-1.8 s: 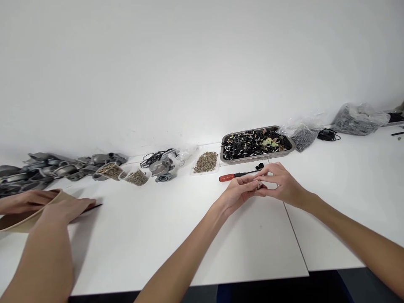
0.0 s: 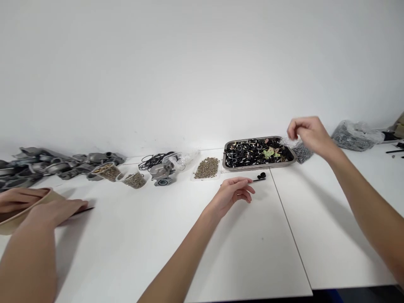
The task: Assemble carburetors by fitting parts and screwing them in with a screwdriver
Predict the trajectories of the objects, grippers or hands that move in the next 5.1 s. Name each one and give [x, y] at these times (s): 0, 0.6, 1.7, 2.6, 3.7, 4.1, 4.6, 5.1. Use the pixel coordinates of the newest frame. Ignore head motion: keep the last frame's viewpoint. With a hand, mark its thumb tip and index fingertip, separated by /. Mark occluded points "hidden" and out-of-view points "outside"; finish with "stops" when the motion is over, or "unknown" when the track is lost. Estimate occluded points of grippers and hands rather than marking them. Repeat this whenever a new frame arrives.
grey metal carburetor body: [163, 173] [163, 173] [213, 179] [264, 206] [257, 207] stops
left hand: [249, 181]/[253, 182] [209, 161]/[207, 162] [223, 173]/[215, 167] [264, 203]/[258, 189] [232, 193]/[234, 197] [230, 192]/[234, 197] stops
right hand: [297, 138]/[290, 141] [293, 189]/[296, 186] [294, 190]/[295, 186] [293, 190]/[294, 189] [292, 181]/[281, 185] [275, 145]/[270, 146] [268, 152]/[266, 155] [272, 151]/[271, 152]

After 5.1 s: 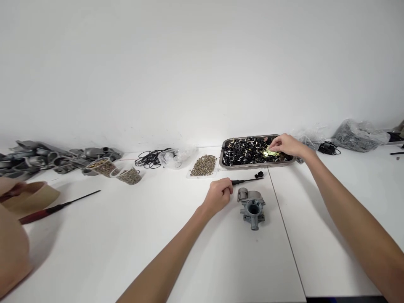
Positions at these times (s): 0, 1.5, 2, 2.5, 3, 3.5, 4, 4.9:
grey metal carburetor body: [252, 207] [252, 207] [252, 207] [252, 207] [252, 207] [252, 209] [249, 197] [248, 196]
round brass valve plate: [270, 150] hidden [284, 186] stops
choke shaft with black lever: hidden hidden [252, 146] [243, 160] [234, 176] stops
left hand: [224, 190]/[229, 196] [222, 190]/[228, 196] [223, 191]/[229, 197] [232, 170]/[230, 172] [237, 175]/[232, 174] [234, 174]/[230, 171] [236, 175]/[229, 174] [236, 176]/[230, 174]
right hand: [271, 149]/[270, 151] [250, 142]/[248, 141] [251, 145]/[251, 147] [246, 158]/[248, 162] [239, 177]/[240, 179] [240, 191]/[238, 194] [245, 178]/[245, 181] [246, 178]/[246, 180]

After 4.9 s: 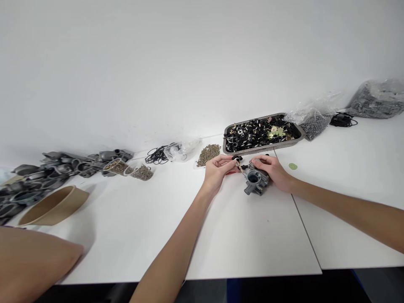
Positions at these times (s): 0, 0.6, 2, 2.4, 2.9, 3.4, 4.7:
choke shaft with black lever: [238, 161] [236, 164] [241, 171] [243, 172] [245, 176] [247, 182] [246, 183]
left hand: [240, 160]/[234, 159] [238, 166]/[230, 165] [239, 169]/[238, 173] [242, 172]/[240, 172] [245, 177]/[240, 177] [245, 187]/[242, 184] [242, 189]/[243, 186]
right hand: [251, 161]/[251, 164] [251, 161]/[251, 165] [250, 162]/[250, 165] [250, 161]/[250, 165] [248, 163]/[248, 168] [246, 169]/[245, 176] [246, 170]/[243, 173]

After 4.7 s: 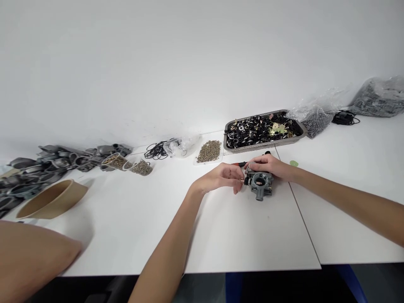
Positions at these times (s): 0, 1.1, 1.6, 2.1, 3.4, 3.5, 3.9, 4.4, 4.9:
red-handled screwdriver: [240, 164] [240, 164] [240, 164] [240, 164] [238, 163] [235, 161] [223, 153] [198, 145] [188, 148]
small black plastic lever piece: [268, 152] [268, 152] [268, 152] [268, 152] [268, 152] [268, 152] [260, 161] stops
left hand: [243, 186]/[243, 182] [248, 182]/[244, 185] [252, 185]/[246, 189] [251, 186]/[246, 189] [239, 168]/[237, 161] [238, 165]/[235, 158] [225, 151]/[221, 148] [192, 138]/[194, 142] [184, 140]/[183, 146]
right hand: [248, 166]/[244, 170] [248, 166]/[243, 170] [249, 170]/[243, 173] [249, 170]/[243, 173] [300, 167]/[293, 164] stops

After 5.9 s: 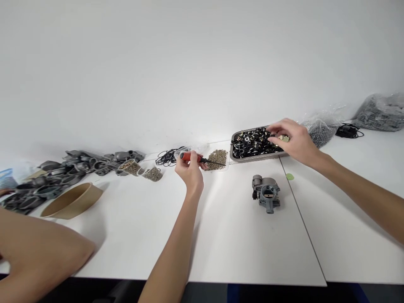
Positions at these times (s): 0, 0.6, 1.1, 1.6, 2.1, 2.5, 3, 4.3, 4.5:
round brass valve plate: [290, 177] [290, 177] [285, 175] [270, 179] [268, 191] stops
right hand: [269, 144]/[264, 137] [297, 180]/[289, 174] [291, 177]/[286, 175] [273, 179]/[269, 181] [267, 192]/[267, 195] [268, 192]/[267, 196] [265, 192]/[261, 189] [258, 190]/[260, 189] [258, 190]/[260, 189]

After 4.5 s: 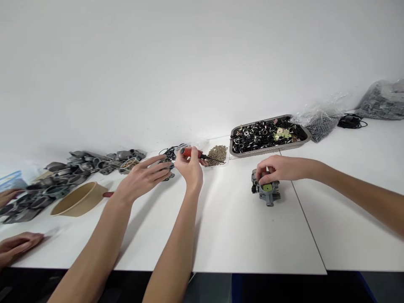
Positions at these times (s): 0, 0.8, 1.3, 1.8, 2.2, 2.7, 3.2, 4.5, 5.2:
grey metal carburetor body: [267, 189] [267, 189] [267, 189] [267, 189] [267, 189] [267, 189] [267, 189] [268, 175] [264, 198]
red-handled screwdriver: [199, 155] [198, 154] [197, 154] [215, 156] [213, 156] [213, 155] [217, 156] [206, 155] [202, 154]
round brass valve plate: [267, 187] [267, 187] [265, 187] [266, 187] [266, 187] [266, 187] [266, 187] [270, 167] [267, 192]
choke shaft with black lever: [254, 189] [254, 189] [254, 189] [254, 189] [254, 189] [254, 189] [254, 189] [256, 172] [252, 198]
left hand: [197, 145]/[195, 151] [194, 147]/[193, 151] [193, 146]/[192, 151] [211, 148]/[213, 152] [208, 147]/[211, 151] [206, 146]/[210, 151] [213, 146]/[215, 152] [200, 148]/[201, 153] [193, 149]/[195, 152]
right hand: [257, 184]/[260, 183] [257, 185]/[259, 184] [256, 184]/[258, 183] [253, 173]/[253, 167] [253, 174]/[253, 170] [254, 169]/[254, 168] [263, 168]/[265, 171] [274, 182]/[272, 176] [272, 205]/[265, 198]

